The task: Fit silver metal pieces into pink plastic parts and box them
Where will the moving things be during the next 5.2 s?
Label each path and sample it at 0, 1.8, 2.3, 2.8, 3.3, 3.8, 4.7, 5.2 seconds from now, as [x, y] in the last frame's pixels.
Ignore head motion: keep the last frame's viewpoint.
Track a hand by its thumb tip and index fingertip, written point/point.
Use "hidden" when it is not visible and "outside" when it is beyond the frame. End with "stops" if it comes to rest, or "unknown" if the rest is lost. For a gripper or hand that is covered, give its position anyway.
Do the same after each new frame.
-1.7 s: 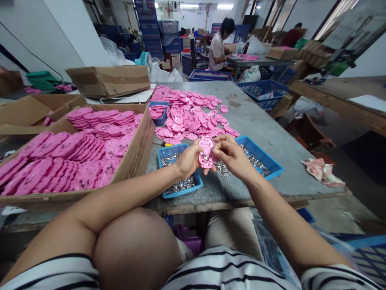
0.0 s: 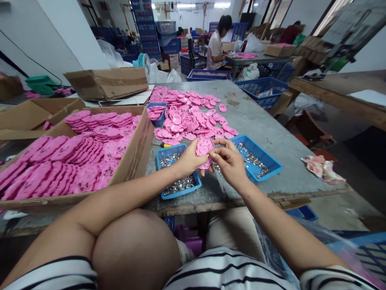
pink plastic part: [204, 151] [127, 94] [107, 142] hidden hidden hidden hidden hidden
pink plastic part: hidden [217, 135] [217, 135] [217, 135] [220, 136] [217, 134] [183, 155] [180, 154]
left hand: [213, 159]/[209, 145] [134, 109]/[128, 90] [110, 152]/[104, 139] [109, 157]/[106, 144] [184, 147]/[183, 135] [183, 145]/[183, 142] [187, 159]/[188, 150] [185, 160]/[186, 151]

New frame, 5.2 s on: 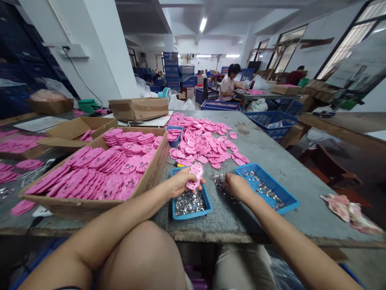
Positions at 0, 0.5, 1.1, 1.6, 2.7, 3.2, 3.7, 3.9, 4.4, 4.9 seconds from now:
pink plastic part: [195, 176] [195, 176] [192, 169] [192, 167] [196, 166] stops
small silver metal piece: hidden [221, 176] [199, 174] [199, 174] [206, 166] hidden hidden hidden hidden hidden
left hand: [198, 181]/[199, 173] [201, 182]/[198, 174] [204, 177]/[196, 168] [205, 177]/[196, 167] [203, 173]/[200, 156] [205, 180]/[198, 162] [206, 180]/[197, 164] [206, 180]/[197, 165] [208, 181]/[200, 165] [206, 179]/[197, 163]
right hand: [229, 182]/[225, 182] [218, 176]/[224, 180] [195, 173]/[201, 176] [196, 173]/[203, 177] [204, 166]/[209, 173] unknown

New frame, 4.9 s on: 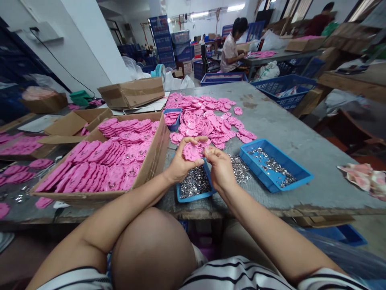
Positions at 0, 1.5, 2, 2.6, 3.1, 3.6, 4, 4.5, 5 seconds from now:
pink plastic part: [195, 151] [195, 152] [194, 149] [191, 151] [179, 141] [181, 144] [184, 147] [189, 153] [190, 154]
left hand: [207, 162]/[197, 146] [207, 164]/[199, 147] [200, 155]/[196, 138] [198, 156]/[193, 139] [184, 145]/[182, 129] [182, 143]/[187, 135] [192, 150]/[190, 141] [204, 160]/[199, 148] [204, 157]/[200, 149]
right hand: [203, 148]/[204, 157] [200, 150]/[205, 155] [207, 149]/[208, 153] [204, 156]/[206, 162] [192, 179]/[190, 182] [195, 176]/[191, 179] [195, 158]/[202, 161] [193, 155]/[203, 159] [196, 155]/[204, 158]

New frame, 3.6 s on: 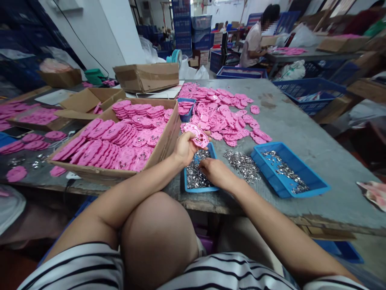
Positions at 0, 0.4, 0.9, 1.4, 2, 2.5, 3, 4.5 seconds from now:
pink plastic part: [195, 135] [198, 138] [203, 145] [204, 146] [208, 147] [210, 145] [211, 144] [201, 139]
small blue tray of metal pieces: [201, 168] [201, 168] [201, 168] [201, 168] [201, 168] [201, 168] [201, 168] [210, 169]
left hand: [197, 134]/[202, 126] [206, 142]/[205, 133] [218, 154]/[214, 141] [219, 151]/[214, 143] [204, 131]/[222, 135] [209, 129]/[226, 136] [212, 131]/[222, 130] [209, 146]/[208, 133]
right hand: [203, 169]/[199, 171] [209, 151]/[215, 155] [209, 147]/[216, 153] [210, 148]/[217, 153] [213, 148]/[215, 154] [215, 147]/[216, 153] [215, 146]/[217, 154] [215, 171]/[212, 174]

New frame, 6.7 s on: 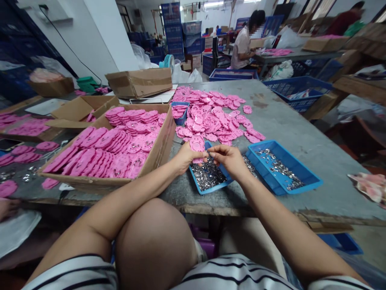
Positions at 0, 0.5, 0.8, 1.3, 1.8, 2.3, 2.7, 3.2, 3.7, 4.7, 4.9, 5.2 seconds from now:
pink plastic part: [197, 147] [197, 148] [196, 149] [196, 147] [202, 150] stops
left hand: [212, 155]/[206, 149] [211, 157]/[206, 151] [208, 157]/[204, 150] [207, 148]/[203, 146] [202, 138]/[213, 141] [202, 140]/[213, 141] [203, 141]/[213, 142] [203, 142]/[211, 142] stops

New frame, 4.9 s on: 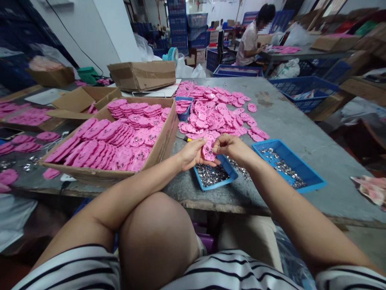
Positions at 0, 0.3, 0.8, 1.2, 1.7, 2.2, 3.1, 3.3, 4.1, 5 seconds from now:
left hand: [208, 140]/[218, 141] [208, 141]/[217, 140] [209, 152]/[216, 138] [214, 154]/[216, 142] [215, 156]/[213, 144] [218, 157]/[212, 147] [218, 157]/[212, 147] [218, 158]/[213, 148] [207, 137]/[219, 144] [209, 141]/[216, 148]
right hand: [210, 151]/[216, 152] [211, 151]/[215, 152] [211, 150]/[216, 148] [223, 148]/[225, 146] [245, 157]/[243, 155] [245, 158]/[241, 160] [245, 154]/[246, 150] [246, 153]/[249, 150] [260, 151]/[250, 144] [272, 157]/[264, 154]

